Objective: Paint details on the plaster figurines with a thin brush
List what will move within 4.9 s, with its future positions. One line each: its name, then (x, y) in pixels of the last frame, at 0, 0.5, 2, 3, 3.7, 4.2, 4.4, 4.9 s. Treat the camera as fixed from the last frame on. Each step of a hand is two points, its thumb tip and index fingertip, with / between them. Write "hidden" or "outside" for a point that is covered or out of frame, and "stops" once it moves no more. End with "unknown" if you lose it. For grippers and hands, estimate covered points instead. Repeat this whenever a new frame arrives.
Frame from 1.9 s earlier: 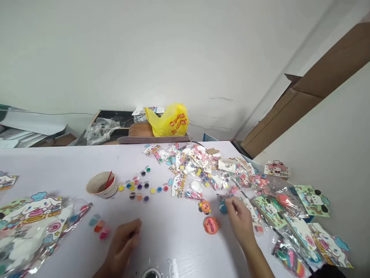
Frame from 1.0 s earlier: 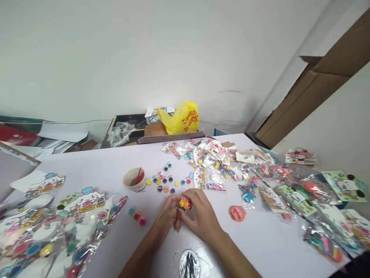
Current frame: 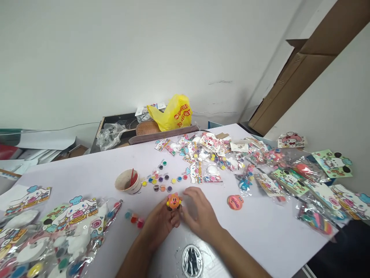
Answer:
orange painted plaster figurine: (173, 202) (174, 202) (174, 201) (174, 204) (174, 205) (173, 205) (174, 205) (192, 187)
small clear plastic bag: hidden (258, 180) (228, 184) (182, 209) (184, 217) (177, 225) stops
strip of blue, pink and orange paint pots: hidden (250, 178) (222, 184) (187, 207) (186, 212) (185, 217) stops
thin red paintbrush: hidden hidden hidden (186, 202) (185, 205) (185, 207) (185, 208) (184, 210)
left hand: (172, 197)/(181, 200) (172, 197)/(181, 200) (172, 197)/(179, 202) (172, 198)/(177, 206) (172, 198)/(178, 209) (172, 196)/(179, 208) (171, 198)/(176, 211) (167, 196)/(177, 201)
right hand: (187, 206)/(184, 193) (260, 184)/(260, 180) (236, 193)/(231, 194) (193, 184)/(189, 184) (191, 187)/(188, 186) (185, 193)/(181, 189) (177, 211)/(170, 199) (189, 193)/(188, 182)

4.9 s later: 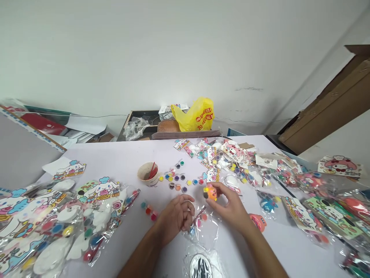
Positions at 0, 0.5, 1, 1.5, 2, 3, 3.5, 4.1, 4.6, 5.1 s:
orange painted plaster figurine: (210, 192) (206, 194) (209, 190) (200, 195) (198, 199) (197, 198) (198, 206) (200, 227) (198, 240) (211, 205)
small clear plastic bag: (205, 227) (207, 234) (211, 227) (202, 234) (200, 239) (198, 241) (187, 238) (180, 247) (182, 250) (202, 216)
strip of blue, pink and orange paint pots: (199, 223) (200, 226) (201, 227) (196, 241) (194, 251) (190, 253) (180, 250) (175, 254) (174, 254) (191, 224)
thin red paintbrush: (199, 215) (201, 213) (202, 216) (193, 233) (191, 244) (187, 246) (179, 241) (177, 244) (177, 246) hidden
left hand: (183, 195)/(192, 203) (195, 211)/(200, 216) (196, 211)/(198, 215) (188, 213)/(191, 201) (187, 214)/(192, 203) (193, 216)/(191, 207) (192, 211)/(189, 204) (195, 219)/(192, 212) (196, 220)/(193, 215) (194, 230)/(199, 212)
right hand: (206, 199)/(205, 187) (205, 197)/(204, 190) (206, 194)/(205, 188) (197, 198)/(197, 194) (196, 203)/(194, 202) (195, 202)/(196, 198) (196, 214)/(193, 204) (203, 243)/(194, 225) (203, 241)/(190, 238) (214, 204)/(206, 199)

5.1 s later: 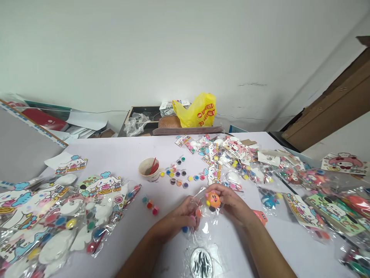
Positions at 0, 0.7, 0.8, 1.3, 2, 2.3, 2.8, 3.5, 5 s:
orange painted plaster figurine: (213, 201) (213, 213) (215, 214) (217, 215) (214, 208) (214, 201) (213, 203) (211, 207) (209, 230)
small clear plastic bag: (205, 212) (204, 213) (206, 213) (206, 216) (205, 211) (206, 206) (206, 206) (205, 208) (200, 229)
strip of blue, pink and orange paint pots: (193, 219) (191, 211) (191, 211) (194, 211) (199, 210) (202, 202) (203, 201) (214, 193) (210, 191)
thin red paintbrush: hidden hidden hidden hidden hidden hidden hidden (198, 202) (193, 227)
left hand: (196, 225)/(200, 207) (193, 221)/(196, 208) (192, 221)/(196, 208) (194, 214)/(196, 205) (198, 209)/(197, 204) (197, 212)/(196, 202) (195, 211)/(194, 207) (193, 210)/(189, 209) (191, 219)/(194, 213)
right hand: (216, 200)/(208, 195) (213, 202)/(207, 208) (212, 203)/(207, 207) (209, 206)/(203, 206) (203, 204)/(204, 208) (206, 194)/(206, 197) (206, 194)/(207, 202) (216, 184)/(219, 191) (221, 195)/(220, 202)

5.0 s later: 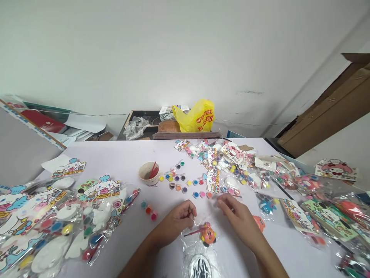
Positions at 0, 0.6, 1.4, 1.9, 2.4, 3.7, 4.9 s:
orange painted plaster figurine: (208, 236) (214, 224) (208, 212) (207, 215) (207, 209) (206, 209) (204, 218)
small clear plastic bag: (199, 234) (208, 231) (205, 220) (205, 218) (202, 215) stops
thin red paintbrush: (193, 232) (202, 236) (194, 229) (192, 227) (189, 222) (191, 213) (195, 208)
left hand: (191, 224)/(194, 218) (194, 225)/(195, 215) (199, 225)/(203, 208) (200, 228)/(204, 213) (199, 223)/(200, 206) (194, 215)/(196, 203) (200, 226)/(205, 211)
right hand: (220, 200)/(219, 207) (228, 219)/(226, 226) (216, 194)/(215, 199) (217, 194)/(215, 200) (212, 195)/(213, 199) (221, 197)/(219, 203) (209, 199)/(203, 208)

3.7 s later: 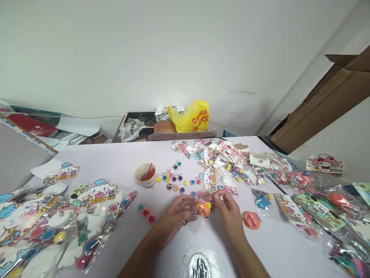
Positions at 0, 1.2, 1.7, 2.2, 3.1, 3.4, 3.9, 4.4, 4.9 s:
orange painted plaster figurine: (203, 208) (202, 217) (199, 220) (203, 227) (202, 240) (202, 240) (201, 241) (201, 237) (201, 234)
small clear plastic bag: (199, 211) (200, 214) (198, 219) (198, 223) (197, 231) (196, 231) (197, 233) (198, 232) (197, 227)
thin red paintbrush: (189, 212) (192, 208) (189, 214) (196, 227) (192, 242) (191, 240) (190, 240) (191, 240) (190, 236)
left hand: (192, 214)/(194, 202) (198, 225)/(202, 210) (196, 229)/(199, 215) unknown
right hand: (218, 195)/(216, 201) (206, 198)/(201, 207) (200, 206)/(196, 211) (203, 205)/(197, 215) (203, 203)/(203, 219) (203, 203)/(202, 218) (208, 205)/(206, 221) (282, 173)/(276, 174) (298, 205)/(294, 205)

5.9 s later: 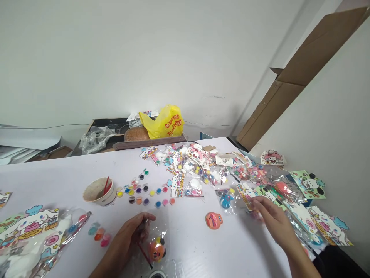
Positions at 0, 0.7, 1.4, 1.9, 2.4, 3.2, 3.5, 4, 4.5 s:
small clear plastic bag: (154, 242) (154, 237) (152, 240) (153, 242) (154, 245) (153, 247) (154, 247) stops
thin red paintbrush: (145, 255) (141, 247) (143, 253) (144, 254) (145, 258) (145, 259) stops
blue figurine packet with cartoon header: (236, 199) (242, 206) stops
figurine packet with white header card: (224, 164) (224, 163) (224, 172) (228, 166) stops
white figurine packet with pink cartoon header: (198, 154) (198, 154) (198, 154) (198, 154) (198, 154) (198, 157) (205, 159) (206, 166) (201, 164)
left hand: (143, 214)/(153, 220) (143, 211)/(154, 220) (144, 211)/(154, 220) (144, 213)/(153, 220) (146, 214)/(154, 220) (146, 216)/(154, 222) (146, 216)/(154, 221) (146, 216)/(155, 222) (152, 223)/(156, 220)
right hand: (252, 200)/(250, 205) (228, 155)/(225, 153) (233, 169)/(230, 166) (240, 167)/(237, 162) (237, 170)/(233, 163) (206, 176)/(204, 165) (216, 173)/(214, 163) (216, 177)/(212, 167) (214, 177)/(214, 167)

